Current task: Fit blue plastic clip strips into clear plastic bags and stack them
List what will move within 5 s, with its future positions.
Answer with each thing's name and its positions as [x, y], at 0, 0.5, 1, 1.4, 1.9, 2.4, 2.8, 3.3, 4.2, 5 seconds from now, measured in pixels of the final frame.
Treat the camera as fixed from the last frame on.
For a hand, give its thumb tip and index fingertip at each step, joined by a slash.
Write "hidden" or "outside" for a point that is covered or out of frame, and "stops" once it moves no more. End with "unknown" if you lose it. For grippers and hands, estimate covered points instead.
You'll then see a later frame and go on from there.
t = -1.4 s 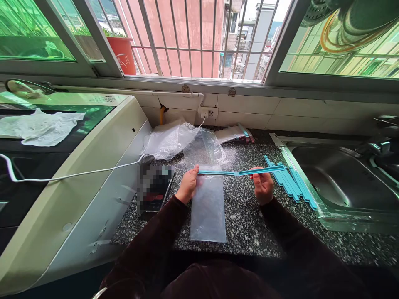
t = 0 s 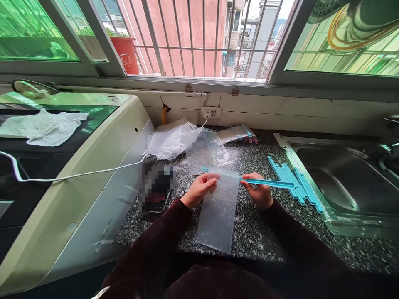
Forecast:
blue plastic clip strip: [248, 180] [244, 183] [240, 179] [240, 181] [227, 177] [220, 178] [219, 178] [221, 178] [226, 180] [227, 180]
left hand: [217, 179]/[219, 179] [216, 176]/[216, 179] [213, 175]/[210, 177] [215, 176]/[214, 178] [216, 178]/[215, 181] [217, 179]/[215, 181] [220, 183]/[218, 182] [215, 174]/[210, 183] [218, 178]/[214, 183] [223, 187]/[223, 181]
right hand: [241, 181]/[242, 179] [239, 184]/[239, 182] [243, 183]/[244, 178] [245, 183]/[243, 180] [241, 185]/[237, 179] [237, 185]/[231, 179] [236, 185]/[231, 180] [237, 184]/[231, 180] [236, 184]/[237, 184] [240, 183]/[241, 184]

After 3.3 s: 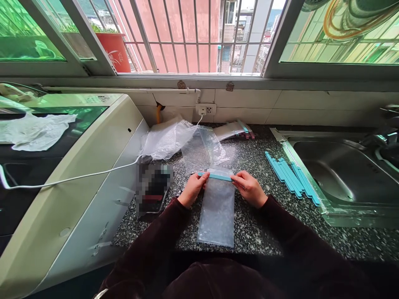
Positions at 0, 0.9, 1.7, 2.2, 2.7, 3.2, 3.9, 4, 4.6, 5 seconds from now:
blue plastic clip strip: [217, 176] [222, 178] [223, 177] [213, 172] [217, 176] [237, 143] [255, 124] [254, 125] [251, 130] [251, 129]
clear plastic bag: [217, 207] [220, 207] [220, 205] [217, 197] [218, 204] [232, 166] [238, 124] [237, 124] stops
left hand: [211, 172]/[207, 181] [214, 176]/[210, 181] [219, 185]/[219, 179] [210, 175]/[208, 178] [212, 175]/[212, 176] [233, 164]/[229, 168] [226, 127]/[225, 126] [225, 128]/[223, 126] [202, 125]/[204, 126] [194, 127]/[196, 126]
right hand: [234, 181]/[228, 177] [233, 181]/[234, 181] [236, 180]/[238, 181] [227, 188]/[232, 194] [238, 177]/[235, 173] [255, 152]/[256, 150] [255, 129]/[257, 130] [253, 129]/[255, 131] [251, 131]/[254, 133] [223, 154]/[223, 152]

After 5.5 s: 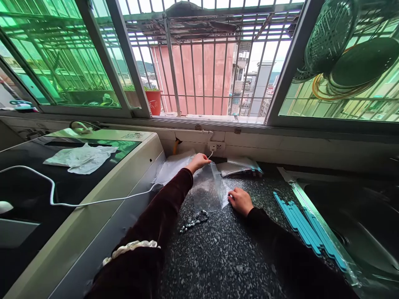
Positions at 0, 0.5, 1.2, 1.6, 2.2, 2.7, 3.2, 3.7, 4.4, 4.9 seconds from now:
clear plastic bag: [209, 187] [223, 187] [230, 218] [226, 216] [222, 212] [216, 244] [220, 238] [227, 277] [231, 265] [231, 261]
left hand: [210, 162]/[208, 164] [218, 159]/[213, 162] [216, 182]/[211, 185] [205, 187]/[203, 191] [198, 191]/[198, 195] [198, 193]/[198, 198] [225, 192]/[219, 199] [240, 215]/[232, 219] [230, 226]/[227, 229] [230, 230]/[228, 233]
right hand: [229, 197]/[228, 196] [234, 199]/[236, 192] [257, 219]/[257, 213] [249, 226]/[248, 218] [250, 228]/[247, 219] [254, 229]/[251, 224] [235, 246]/[240, 258] [234, 247]/[233, 248] [245, 226]/[243, 223] [250, 220]/[251, 220]

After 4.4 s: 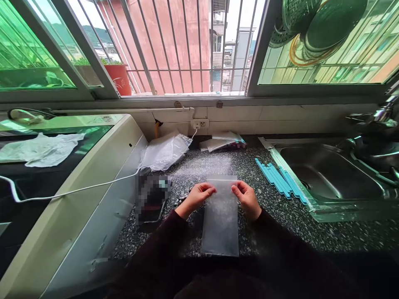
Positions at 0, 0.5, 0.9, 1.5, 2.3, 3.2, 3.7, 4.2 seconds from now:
clear plastic bag: [221, 217] [221, 216] [218, 216] [212, 212] [204, 212] [205, 213] [206, 216] [207, 216]
blue plastic clip strip: [291, 182] [291, 182] [291, 182] [295, 182] [231, 168] [204, 184] stops
left hand: [218, 189]/[216, 194] [218, 193]/[217, 197] [216, 190]/[215, 195] [209, 189]/[208, 192] [205, 187]/[204, 191] [207, 189]/[208, 190] [207, 185]/[207, 192] [209, 194]/[212, 191]
right hand: [230, 187]/[229, 186] [235, 182]/[235, 183] [302, 192]/[302, 193] [303, 195]/[305, 198] [243, 176]/[245, 178] [225, 190]/[224, 189] [222, 192]/[221, 188] [221, 192]/[220, 190]

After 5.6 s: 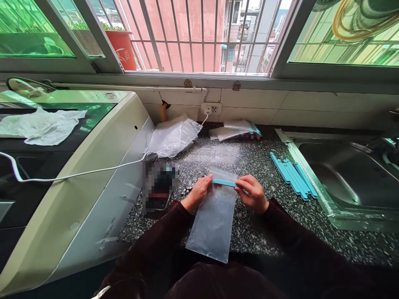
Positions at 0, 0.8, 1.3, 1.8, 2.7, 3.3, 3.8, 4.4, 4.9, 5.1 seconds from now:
blue plastic clip strip: [224, 183] [226, 180] [230, 180] [234, 178] [245, 179] [249, 178] [250, 175] [252, 174] stops
right hand: [236, 187]/[232, 183] [237, 184]/[234, 181] [242, 183]/[238, 178] [246, 182]/[243, 176] [255, 178]/[254, 174] [260, 176]/[260, 174] [263, 175]/[262, 171] [265, 175]/[264, 171] [267, 172]/[267, 168] [268, 171]/[267, 167]

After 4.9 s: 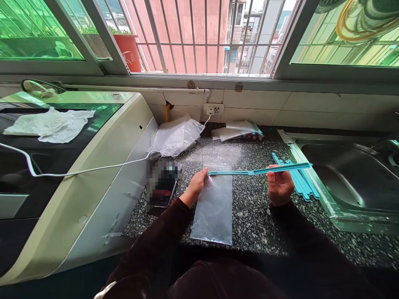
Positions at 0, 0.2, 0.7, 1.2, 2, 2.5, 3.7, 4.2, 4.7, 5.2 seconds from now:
clear plastic bag: [214, 206] [213, 206] [213, 205] [213, 205] [214, 206] [216, 202] [223, 206] [221, 203] [221, 203] [223, 205]
blue plastic clip strip: [254, 173] [254, 172] [253, 170] [252, 170] [256, 174] [260, 172] [250, 177] [247, 179] [245, 177] [244, 180]
left hand: [211, 167]/[210, 178] [210, 167]/[210, 177] [208, 165]/[210, 176] [210, 166]/[210, 176] [212, 167]/[214, 177] [215, 172]/[216, 178] [219, 176]/[220, 180] [218, 175]/[219, 177] [218, 175]/[217, 177] [221, 177]/[221, 178]
right hand: [268, 172]/[268, 167] [269, 171]/[268, 167] [269, 169]/[268, 166] [270, 169]/[267, 166] [251, 176]/[251, 173] [253, 174]/[253, 173] [246, 179]/[245, 177] [244, 182]/[244, 176] [254, 179]/[253, 175] [250, 180]/[251, 180]

